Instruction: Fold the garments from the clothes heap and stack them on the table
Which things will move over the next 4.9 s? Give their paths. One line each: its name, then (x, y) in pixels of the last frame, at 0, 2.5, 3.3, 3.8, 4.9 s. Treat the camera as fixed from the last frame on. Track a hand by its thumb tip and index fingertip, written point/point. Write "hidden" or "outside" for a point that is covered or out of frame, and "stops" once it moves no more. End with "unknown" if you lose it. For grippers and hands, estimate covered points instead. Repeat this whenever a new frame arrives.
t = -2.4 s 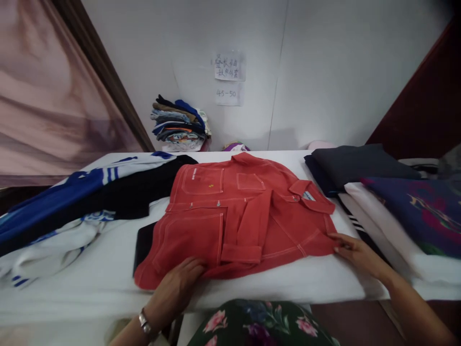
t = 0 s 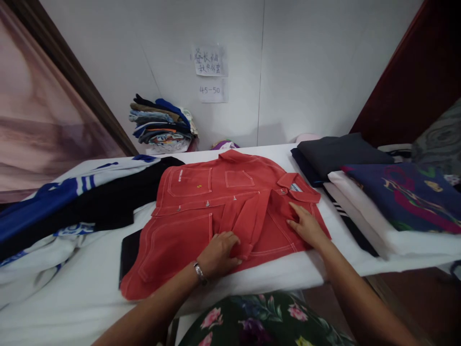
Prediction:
red long-sleeved shirt jacket: (230, 210) (227, 195) (225, 198) (228, 212) (228, 207)
left hand: (239, 259)/(239, 248) (170, 206)/(167, 209) (140, 217)/(136, 207) (155, 231)/(146, 232) (165, 226)/(158, 235)
right hand: (289, 219)/(287, 203) (271, 171)/(273, 173) (322, 199)/(323, 197) (316, 212)/(318, 214) (300, 200)/(299, 203)

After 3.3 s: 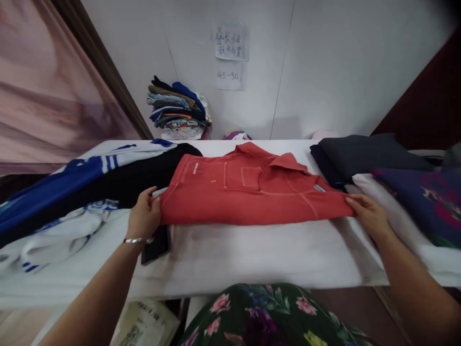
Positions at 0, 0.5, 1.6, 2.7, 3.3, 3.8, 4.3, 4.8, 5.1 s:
red long-sleeved shirt jacket: (249, 189) (248, 204) (247, 199) (247, 206) stops
left hand: (161, 198)/(156, 189) (173, 214)/(164, 213) (182, 210)/(175, 218) (179, 213)/(171, 212) (177, 216)/(168, 213) (169, 221)/(163, 219) (192, 218)/(187, 211) (217, 228)/(216, 211) (208, 229)/(207, 215)
right hand: (345, 200)/(345, 199) (335, 213)/(336, 216) (319, 199)/(316, 201) (317, 203)/(320, 200) (317, 201)/(321, 204) (334, 214)/(335, 213) (312, 216)/(307, 207) (315, 227)/(311, 212) (318, 226)/(322, 213)

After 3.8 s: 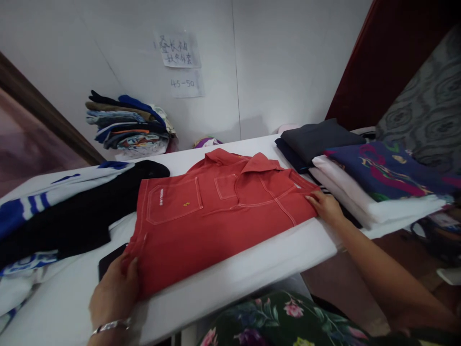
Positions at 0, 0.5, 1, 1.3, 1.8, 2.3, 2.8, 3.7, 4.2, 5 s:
red long-sleeved shirt jacket: (220, 213) (218, 215) (218, 215) (218, 215) (218, 215) (218, 215) (217, 219) (182, 244) (190, 239) (210, 221)
left hand: (134, 257)/(127, 257) (162, 245)/(156, 237) (197, 246)/(192, 228) (185, 251)/(183, 235) (221, 236)/(217, 219) (223, 233)/(219, 215) (223, 234)/(219, 216) (233, 245)/(225, 211) (201, 221)/(208, 216) (178, 235)/(176, 233)
right hand: (306, 199)/(307, 197) (286, 206)/(281, 199) (292, 215)/(286, 202) (295, 214)/(296, 200) (250, 238)/(240, 219) (257, 193)/(250, 185) (269, 165)/(268, 166) (223, 195)/(217, 189) (266, 196)/(260, 191) (293, 195)/(285, 190)

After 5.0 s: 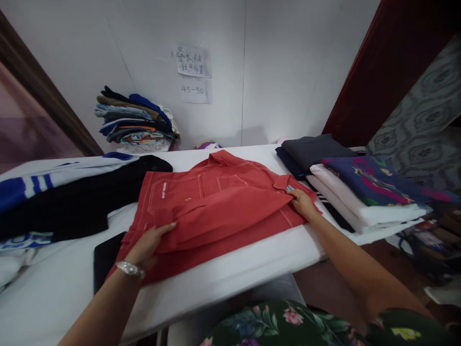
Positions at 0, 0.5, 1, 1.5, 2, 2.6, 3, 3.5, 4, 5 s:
left hand: (182, 224)/(180, 222) (178, 234)/(169, 238) unknown
right hand: (291, 198)/(284, 193) (301, 203)/(292, 199) (255, 209)/(253, 195) (241, 214)/(240, 197) (281, 211)/(279, 198) (255, 212)/(252, 197) (251, 218)/(246, 203) (251, 218)/(246, 204) (229, 161)/(230, 157) (232, 176)/(226, 176)

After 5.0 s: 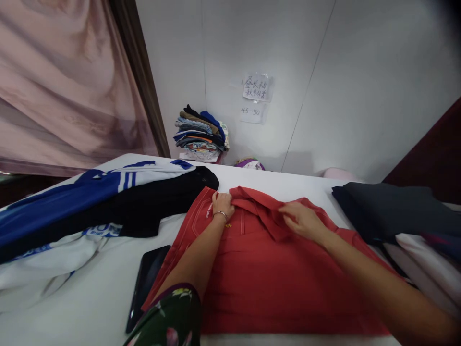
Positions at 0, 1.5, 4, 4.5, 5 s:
red long-sleeved shirt jacket: (259, 261) (275, 279) (256, 258) (255, 264) (265, 262)
left hand: (231, 204)/(232, 201) (221, 239)/(223, 242) (192, 211)/(190, 214) stops
right hand: (285, 215)/(276, 211) (388, 300)/(382, 280) unknown

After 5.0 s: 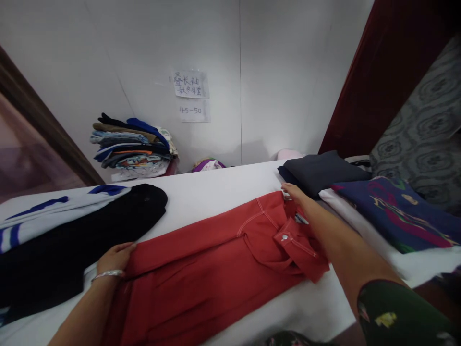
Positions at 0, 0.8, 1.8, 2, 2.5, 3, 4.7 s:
red long-sleeved shirt jacket: (222, 264) (230, 267) (239, 260) (240, 258) (237, 264) (231, 265) (228, 288)
left hand: (133, 242)/(132, 247) (135, 249)/(122, 252) (133, 268)/(125, 255) (134, 278)/(130, 265) (216, 250)/(219, 243) (216, 255)/(217, 250) (299, 307)/(293, 286)
right hand: (281, 188)/(280, 186) (280, 196)/(278, 193) (274, 271)/(261, 249) (278, 268)/(263, 252) (298, 259)/(285, 260) (308, 280)/(293, 265) (318, 281)/(308, 264)

